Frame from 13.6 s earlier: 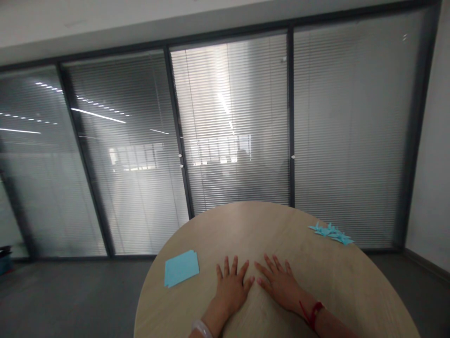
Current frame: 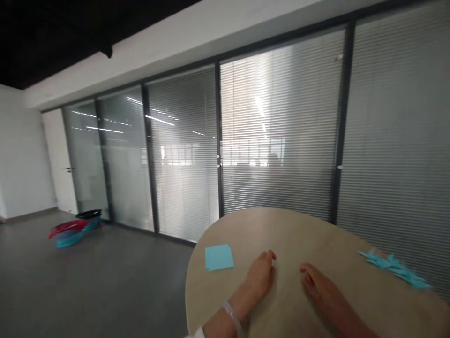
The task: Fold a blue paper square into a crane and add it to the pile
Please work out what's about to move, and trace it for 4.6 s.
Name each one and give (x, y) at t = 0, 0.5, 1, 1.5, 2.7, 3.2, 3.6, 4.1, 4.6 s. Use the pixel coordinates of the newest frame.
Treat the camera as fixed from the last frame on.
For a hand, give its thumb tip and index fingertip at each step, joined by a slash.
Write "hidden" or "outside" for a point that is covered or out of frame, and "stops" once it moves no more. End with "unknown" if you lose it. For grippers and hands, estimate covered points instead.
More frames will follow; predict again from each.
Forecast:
blue paper square: (219, 256) (219, 256) (219, 256) (219, 256) (219, 256) (219, 256) (220, 249) (250, 245) (287, 265)
left hand: (271, 269)/(277, 259) (295, 281)/(291, 265) unknown
right hand: (305, 277)/(299, 271) (301, 286)/(300, 270) unknown

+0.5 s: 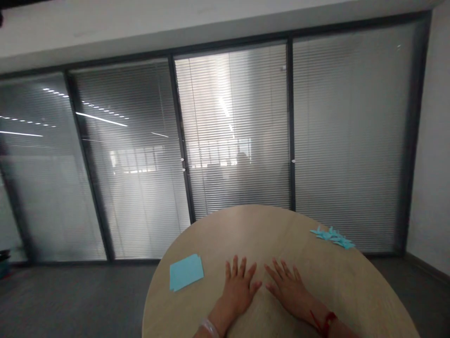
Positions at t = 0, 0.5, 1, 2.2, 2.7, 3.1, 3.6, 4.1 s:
blue paper square: (186, 271) (186, 271) (186, 271) (186, 271) (186, 271) (187, 266) (219, 254) (255, 265)

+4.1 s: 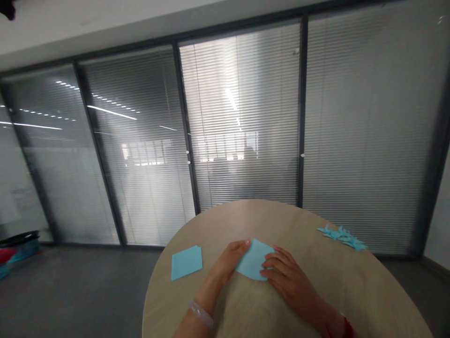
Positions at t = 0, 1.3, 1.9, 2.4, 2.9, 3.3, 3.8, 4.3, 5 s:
blue paper square: (255, 260) (277, 274) (279, 275) (278, 275) (279, 270) (279, 264) (278, 264) (279, 262) (271, 263)
left hand: (251, 241)/(252, 254) (278, 272)/(273, 280) (278, 273)/(276, 280) (277, 273)/(277, 281) (275, 272)/(272, 270) (271, 259)/(265, 259) (268, 255)/(265, 259) (259, 247)/(264, 259) (270, 257)/(269, 258)
right hand: (267, 275)/(260, 276) (275, 260)/(275, 261) (274, 262)/(273, 261) (273, 262)/(272, 261) (277, 257)/(276, 258) (280, 252)/(280, 253) (281, 253)/(280, 253) (281, 252)/(280, 253) (276, 256)/(276, 256)

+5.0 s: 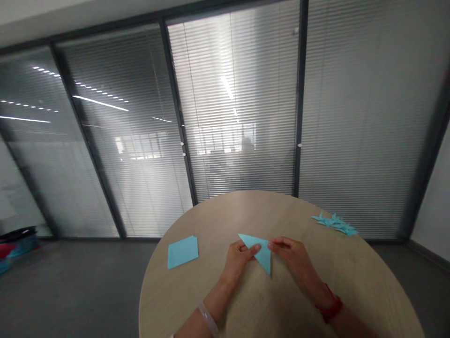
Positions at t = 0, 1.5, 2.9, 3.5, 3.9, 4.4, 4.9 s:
left hand: (262, 245)/(261, 247) (268, 256)/(268, 259) (255, 243)/(255, 234) (262, 248)/(256, 243) (255, 241)/(252, 240) (248, 235)/(246, 228) (260, 247)/(262, 251)
right hand: (268, 244)/(268, 244) (268, 248)/(268, 251) stops

